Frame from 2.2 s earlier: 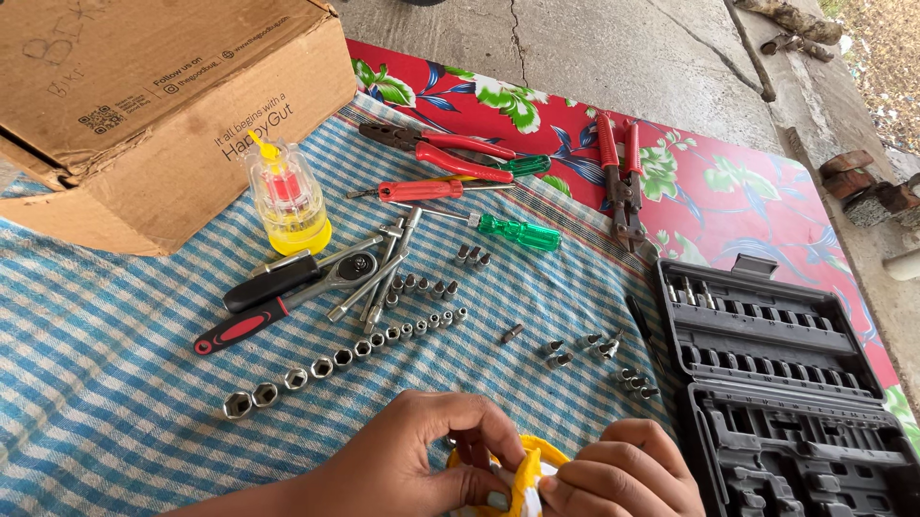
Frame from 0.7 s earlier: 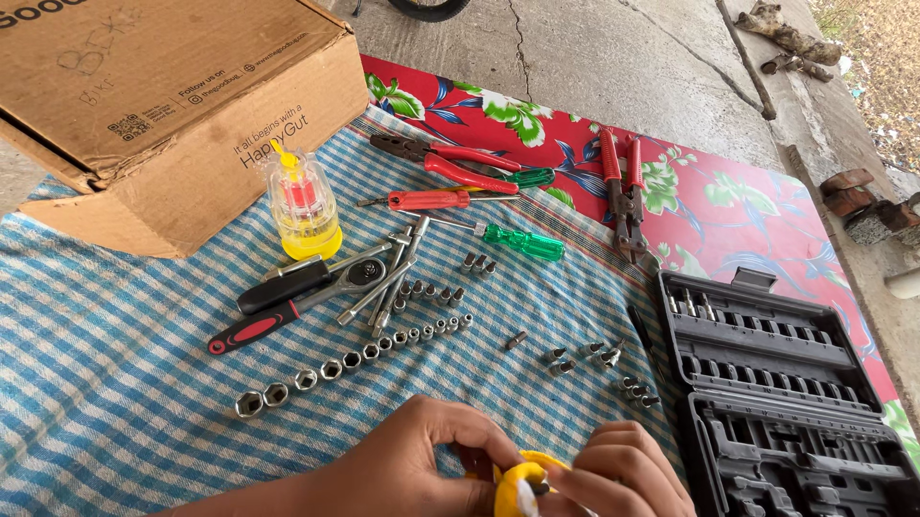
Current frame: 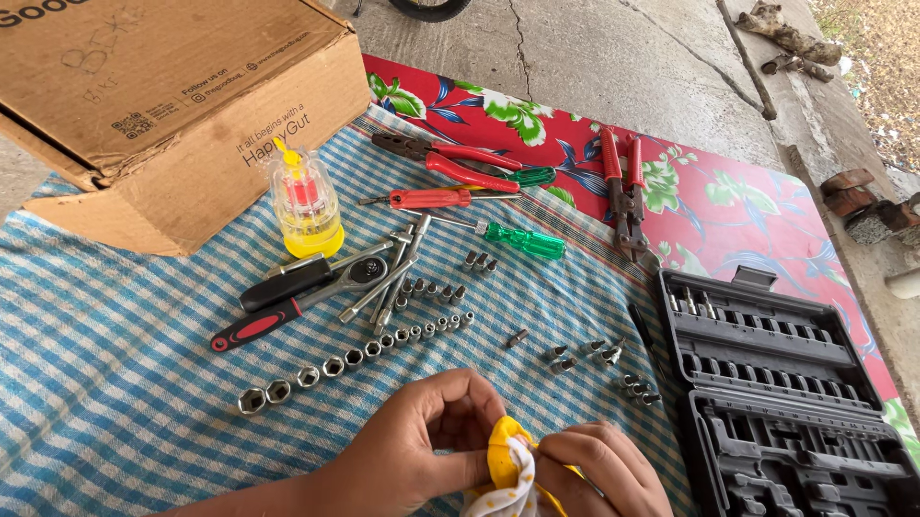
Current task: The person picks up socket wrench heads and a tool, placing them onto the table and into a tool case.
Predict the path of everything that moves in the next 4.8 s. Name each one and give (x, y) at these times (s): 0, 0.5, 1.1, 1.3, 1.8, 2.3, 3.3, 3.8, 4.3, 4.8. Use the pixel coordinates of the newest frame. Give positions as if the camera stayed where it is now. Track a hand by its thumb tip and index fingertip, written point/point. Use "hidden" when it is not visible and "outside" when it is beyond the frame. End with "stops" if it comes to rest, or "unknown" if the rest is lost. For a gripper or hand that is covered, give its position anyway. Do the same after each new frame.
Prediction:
white dotted cloth with yellow trim: (510, 471) (512, 473) (510, 480) (515, 482) (510, 487) (509, 486) (504, 473) (534, 464) (488, 425) (519, 478)
small metal socket bit: (534, 476) (539, 463) (550, 477) hidden hidden hidden hidden hidden (603, 437) (544, 490)
left hand: (506, 467)/(505, 434) (506, 476)/(502, 433) (496, 478)/(512, 454) (496, 479)/(510, 460) (494, 480)/(508, 460) (498, 488)/(513, 463) (491, 435)/(498, 418) (498, 457)/(498, 427) (447, 367)/(467, 363) (492, 491)/(514, 473)
right hand: (522, 482)/(540, 460) (529, 469)/(561, 453) (523, 487)/(557, 481) (514, 484)/(538, 491) (522, 485)/(569, 486) (527, 476)/(550, 461) (539, 485)/(530, 454) (577, 454)/(577, 443) (603, 447)/(626, 428) (572, 508)/(578, 489)

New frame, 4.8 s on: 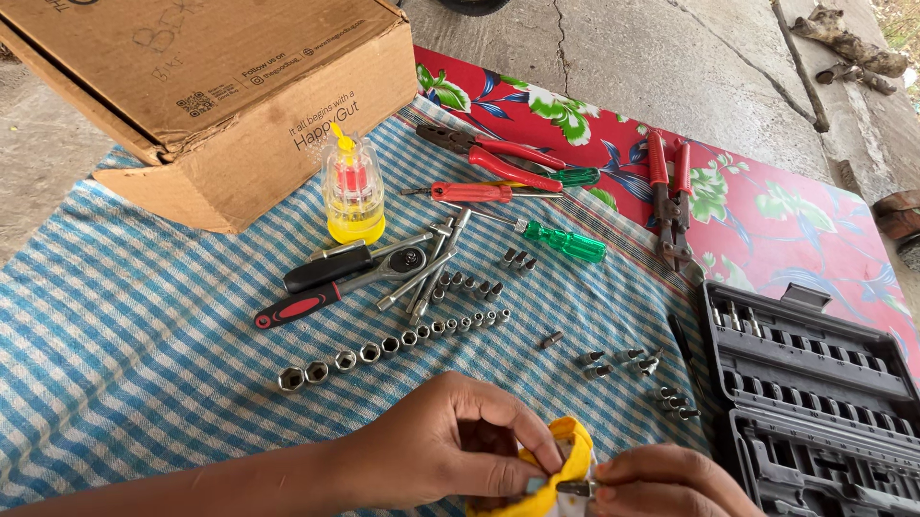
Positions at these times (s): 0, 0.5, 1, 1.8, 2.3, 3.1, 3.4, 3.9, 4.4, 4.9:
white dotted cloth with yellow trim: (553, 474) (554, 472) (545, 491) (531, 493) (527, 484) (528, 488) (516, 496) (540, 469) (535, 475) (533, 474)
small metal socket bit: (575, 488) (574, 491) (574, 494) (569, 489) (578, 475) (566, 453) (563, 454) (581, 478) (595, 491) (595, 490)
left hand: (525, 484)/(548, 468) (534, 497)/(546, 480) (539, 510)/(568, 488) (532, 488)/(547, 472) (527, 467)/(526, 450) (530, 476)/(546, 432) (545, 516)/(544, 487) (556, 513)/(545, 492) outside/(551, 494) (568, 512)/(551, 492)
right hand: (603, 510)/(611, 491) (597, 509)/(605, 488) (595, 506)/(621, 479) (577, 501)/(590, 471) (584, 475)/(581, 452) (585, 476)/(578, 444) (582, 478)/(569, 434) (571, 488)/(590, 469) (575, 486)/(614, 482) (576, 485)/(619, 484)

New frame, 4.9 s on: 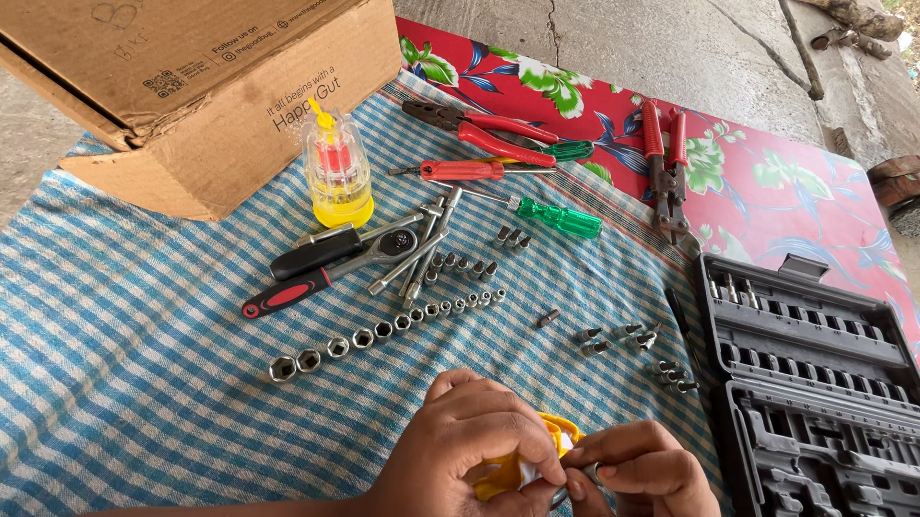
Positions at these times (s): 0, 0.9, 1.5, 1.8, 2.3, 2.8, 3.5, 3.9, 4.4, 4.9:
white dotted cloth with yellow trim: (526, 460) (512, 461) (511, 461) (510, 477) (512, 470) (517, 464) (519, 462) (521, 462) (521, 465) (525, 470)
small metal socket bit: (591, 472) (588, 461) (589, 460) (587, 458) (587, 458) (588, 461) (588, 459) (584, 454) (582, 432) (573, 434)
left hand: (562, 496)/(545, 477) (562, 501)/(543, 474) (563, 495)/(543, 471) (563, 492)/(548, 477) (555, 475)/(539, 464) (558, 469)/(541, 458) (555, 467)/(543, 453) (546, 462)/(540, 452) (542, 466)/(534, 454) (554, 465)/(541, 446)
right hand: (571, 468)/(615, 466) (575, 462)/(606, 456) (574, 459)/(607, 453) (573, 460)/(606, 454) (572, 459)/(603, 453) (568, 456)/(605, 456) (571, 456)/(603, 456) (568, 455)/(601, 450) (576, 442)/(592, 431) (569, 442)/(580, 431)

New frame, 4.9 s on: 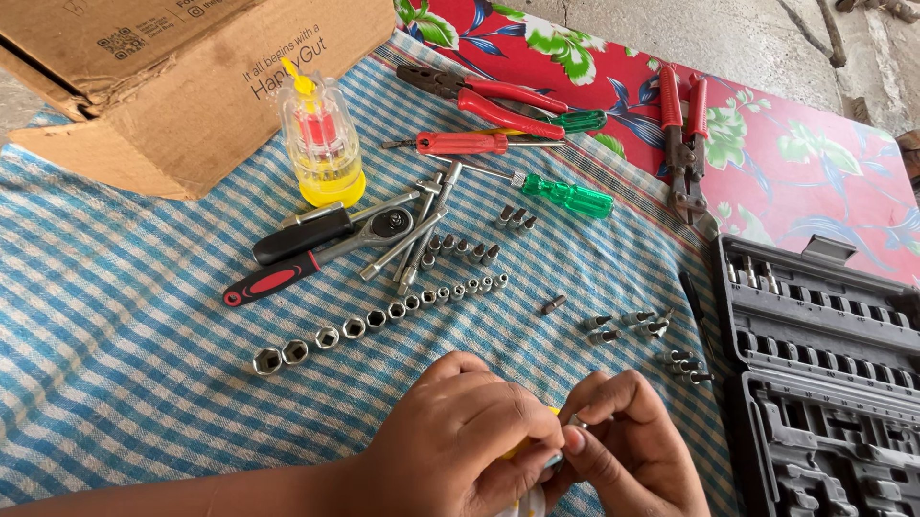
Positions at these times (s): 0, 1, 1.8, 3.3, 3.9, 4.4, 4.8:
white dotted cloth with yellow trim: (526, 462) (522, 458) (513, 450) (537, 445) (535, 463) (546, 446) (544, 448)
small metal socket bit: (576, 422) (577, 425) (566, 430) (564, 449) (572, 441) (561, 441) (554, 442)
left hand: (557, 457)/(544, 437) (562, 455)/(545, 442) (538, 450)/(531, 429) (522, 450)/(498, 432) (520, 444)/(540, 421) (533, 490)/(530, 456) (536, 471)/(528, 436)
right hand: (573, 431)/(584, 420) (571, 435)/(586, 425) (547, 429)/(592, 438) (564, 458)/(589, 440) (570, 451)/(595, 445) (557, 462)/(572, 457) (558, 463)/(563, 452)

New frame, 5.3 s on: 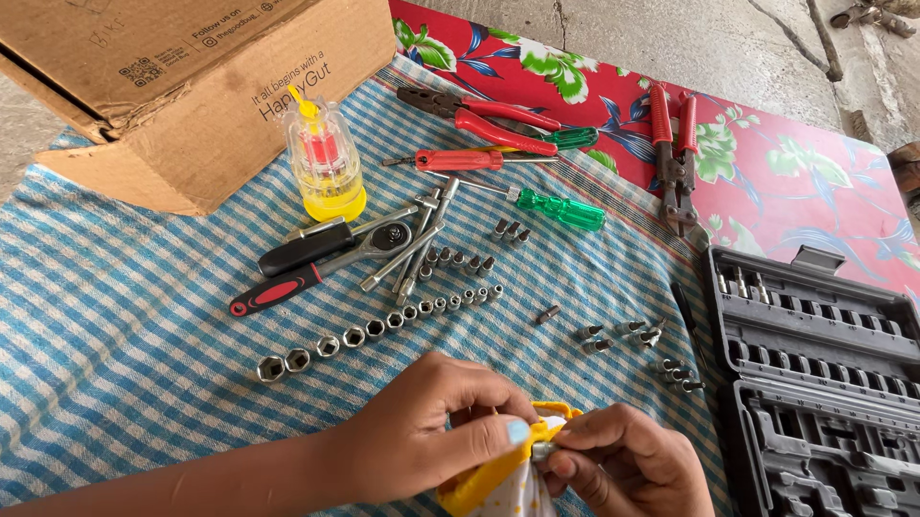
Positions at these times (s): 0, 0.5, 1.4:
white dotted cloth with yellow trim: (515, 474) (511, 471) (525, 452)
left hand: (510, 433)/(528, 430) (513, 437)/(537, 420) (525, 465)/(512, 439)
right hand: (565, 461)/(566, 447) (563, 450)/(562, 435) (553, 452)/(564, 426)

